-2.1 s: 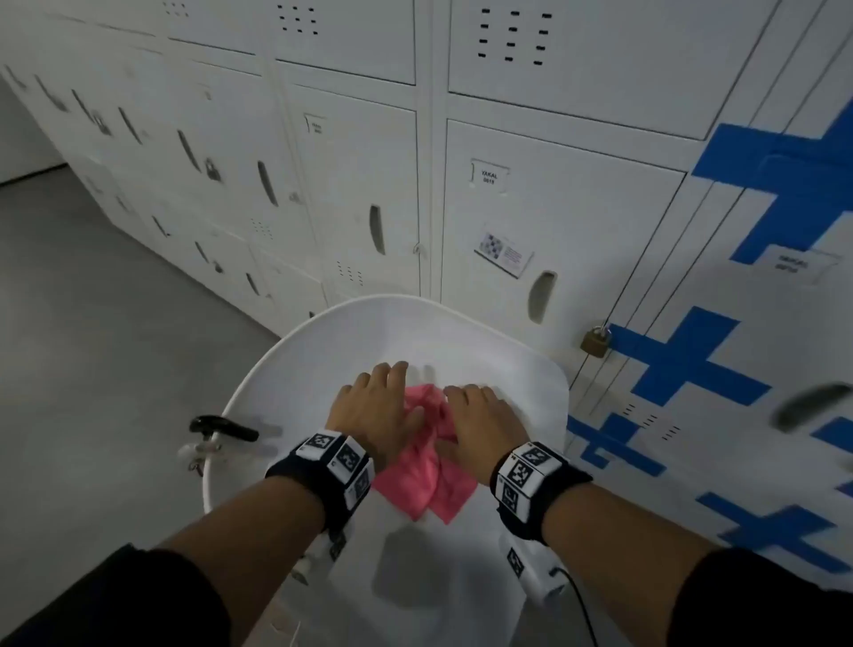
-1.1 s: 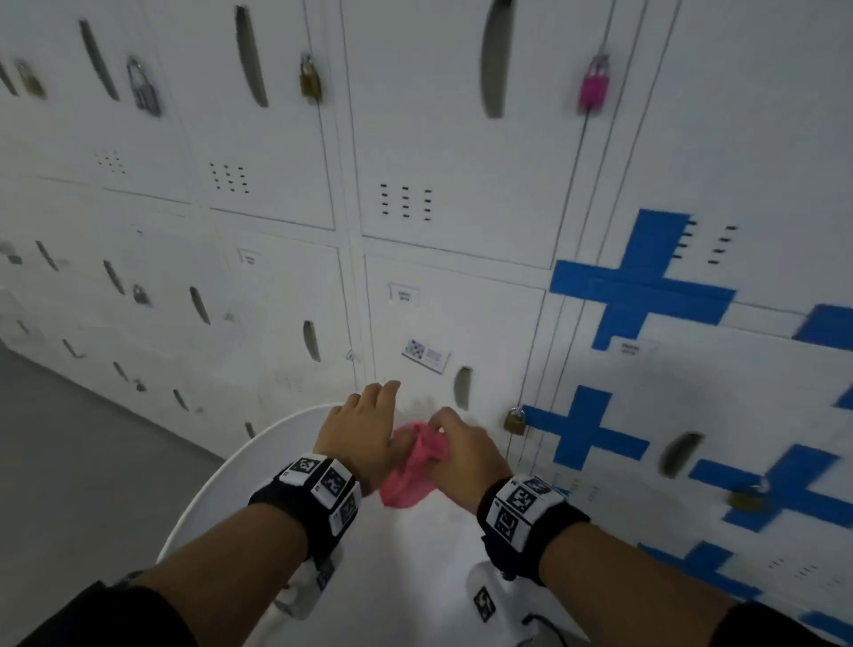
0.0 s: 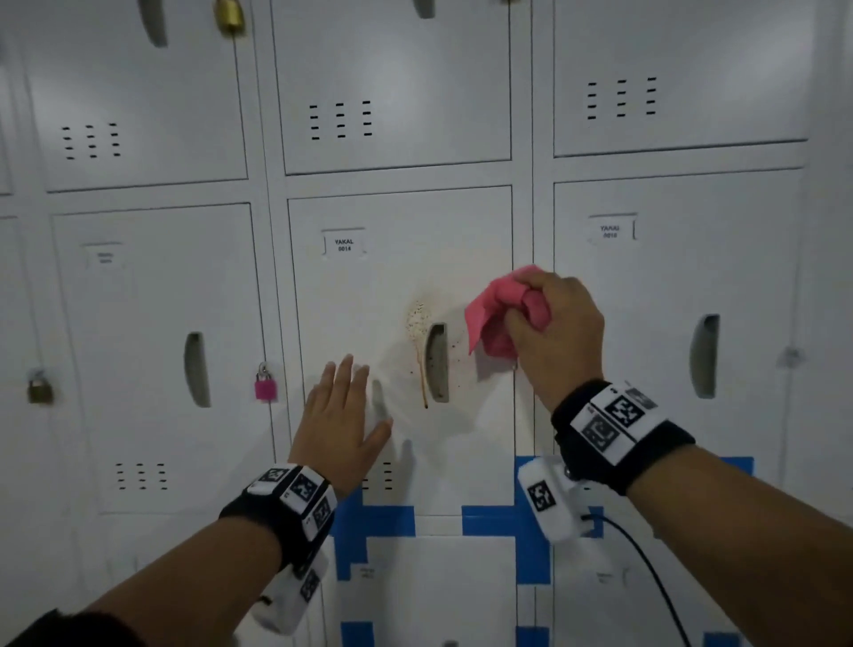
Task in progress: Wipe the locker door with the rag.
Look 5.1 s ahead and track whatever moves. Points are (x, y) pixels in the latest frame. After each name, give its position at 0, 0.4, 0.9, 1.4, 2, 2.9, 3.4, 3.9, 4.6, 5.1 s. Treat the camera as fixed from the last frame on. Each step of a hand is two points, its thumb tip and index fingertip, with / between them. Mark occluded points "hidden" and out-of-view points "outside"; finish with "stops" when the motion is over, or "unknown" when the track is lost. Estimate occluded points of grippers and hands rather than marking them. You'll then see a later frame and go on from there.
pink rag: (504, 312) (464, 291) (469, 372) (449, 278) (482, 357) (445, 343) (431, 297) (433, 352) (403, 379) (443, 345)
left hand: (388, 416)/(362, 365) (375, 395)/(352, 347) (383, 403)/(351, 348) (389, 402)/(351, 343) (390, 402)/(350, 342) (381, 397)/(351, 346) (321, 380)/(329, 321) stops
right hand: (514, 311)/(508, 284) (468, 299)/(462, 310) (467, 393)/(466, 379) (462, 294)/(450, 273) (474, 391)/(462, 372) (437, 375)/(417, 362) (424, 324)/(403, 290) (433, 379)/(409, 371) (396, 420)/(380, 416) (433, 381)/(427, 389)

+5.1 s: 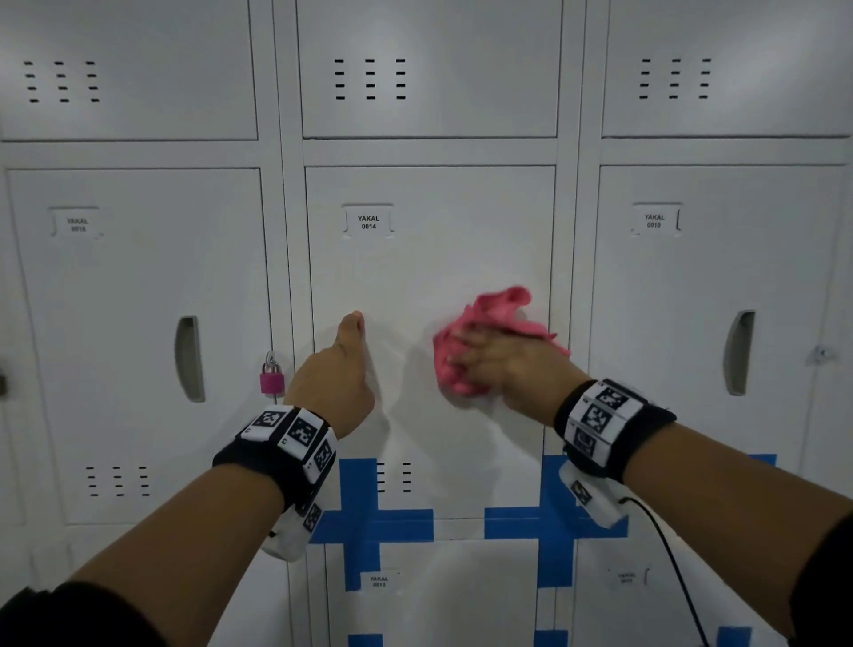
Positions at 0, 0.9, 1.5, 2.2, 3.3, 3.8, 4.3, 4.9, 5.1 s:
pink rag: (486, 336) (488, 375) (503, 356) (487, 309) (455, 356) (444, 368) (459, 423) (432, 359) (438, 395)
left hand: (345, 375)/(351, 313) (343, 376)/(353, 313) (343, 378)/(354, 313) (384, 398)/(387, 322) (392, 391)/(407, 330) stops
right hand: (470, 375)/(460, 384) (479, 409)/(455, 403) (498, 390)/(479, 339) (479, 328)/(474, 280) (468, 380)/(466, 345) (455, 381)/(458, 354) (458, 399)/(458, 388) (449, 353)/(448, 333) (456, 388)/(451, 361)

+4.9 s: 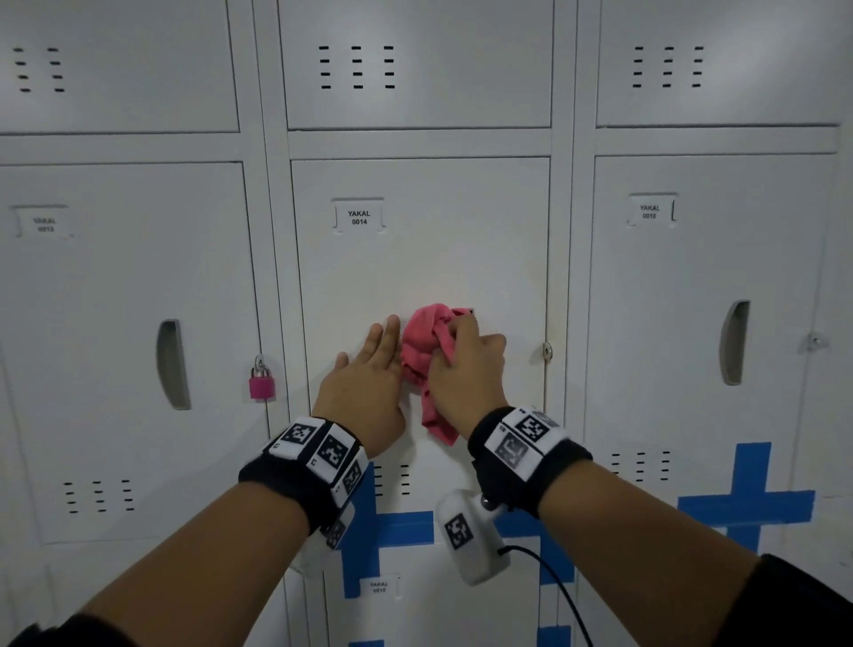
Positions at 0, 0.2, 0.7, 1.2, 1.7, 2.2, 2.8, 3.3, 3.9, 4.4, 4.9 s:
pink rag: (429, 358) (436, 394) (471, 412) (474, 357) (468, 372) (457, 379) (499, 289) (480, 388) (466, 312) (471, 366) (503, 404)
left hand: (386, 395)/(404, 328) (388, 395)/(403, 330) (379, 393)/(401, 329) (380, 395)/(401, 329) (378, 394)/(401, 330) (373, 403)/(398, 318) (373, 404)/(396, 317) (376, 404)/(395, 318) (367, 401)/(393, 317) (416, 385)/(404, 329) (456, 349)/(449, 353)
right hand: (447, 351)/(445, 331) (455, 387)/(449, 359) (486, 425)/(482, 404) (483, 385)/(480, 364) (482, 401)/(476, 388) (437, 413)/(424, 396) (518, 316)/(498, 303) (481, 438)/(478, 409) (485, 298)/(477, 291) (482, 331)/(487, 341) (501, 324)/(514, 354)

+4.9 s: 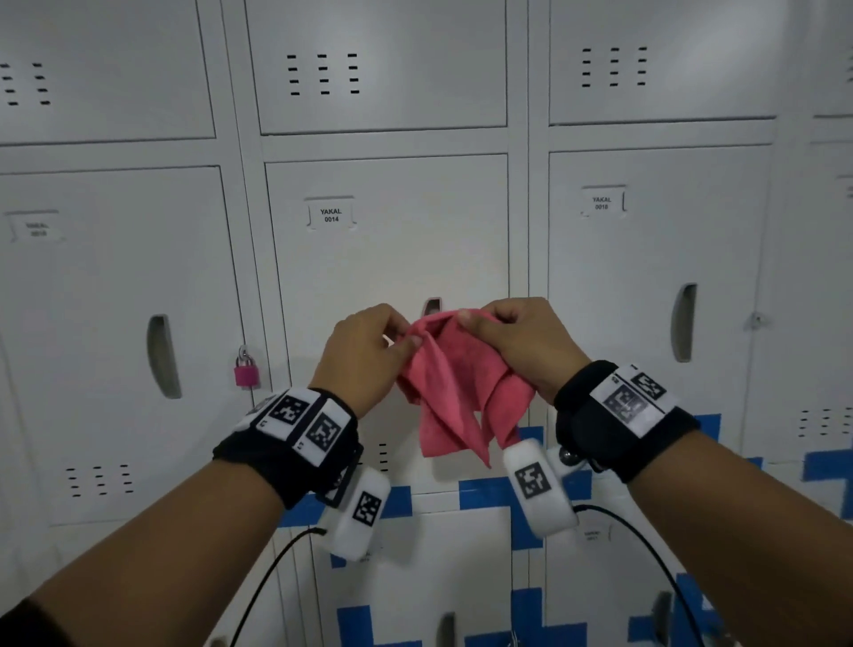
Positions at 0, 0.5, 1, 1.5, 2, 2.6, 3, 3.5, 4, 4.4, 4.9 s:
pink rag: (461, 382) (466, 389) (424, 414) (465, 298) (433, 304) (450, 369) (472, 290) (452, 403) (437, 308) (422, 401) (484, 294)
left hand: (418, 334)/(412, 337) (419, 356)/(420, 353) (422, 378)/(421, 378) (412, 339)/(395, 294) (352, 370)/(363, 289) (344, 357)/(348, 278) (340, 362)/(350, 281) (342, 362)/(352, 284) (340, 360)/(343, 282) stops
right hand: (457, 309)/(472, 337) (480, 292)/(480, 316) (479, 360)/(487, 338) (489, 281)/(485, 234) (418, 342)/(419, 293) (456, 402)/(427, 374) (460, 331)/(458, 284) (459, 455)/(432, 397) (433, 347)/(416, 299) (430, 442)/(389, 415) (492, 326)/(475, 277)

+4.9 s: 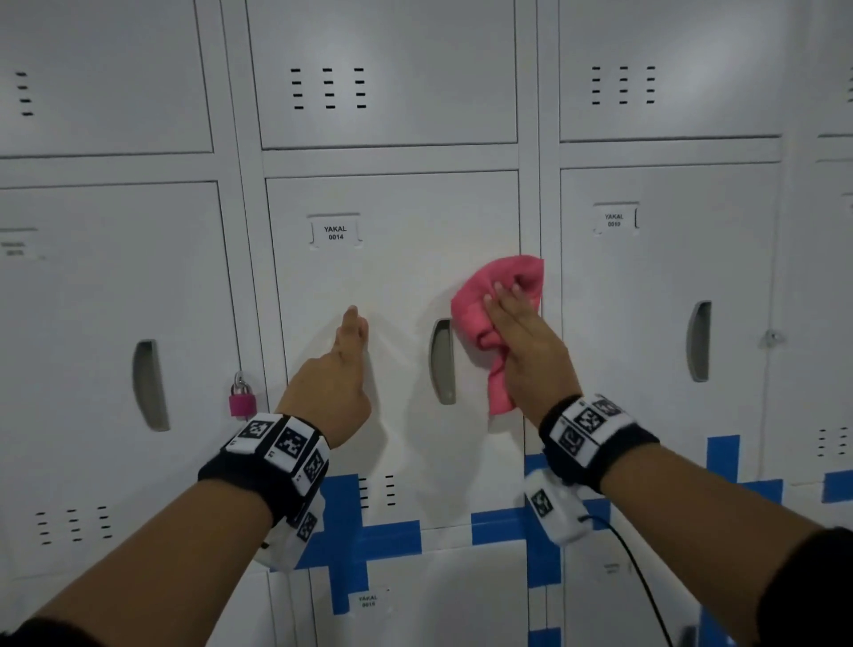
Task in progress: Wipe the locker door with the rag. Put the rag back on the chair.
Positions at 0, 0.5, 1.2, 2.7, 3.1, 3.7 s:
pink rag: (497, 313) (483, 399) (449, 374) (497, 421) (480, 327) (475, 479)
left hand: (342, 385)/(344, 305) (343, 387)/(346, 309) (346, 384)/(348, 309) (341, 387)/(345, 309) (343, 390)/(349, 310) (353, 403)/(359, 325)
right hand: (506, 347)/(489, 296) (479, 461)/(465, 393) (436, 400)/(440, 353) (484, 458)/(457, 422) (480, 362)/(467, 305) (482, 446)/(449, 427)

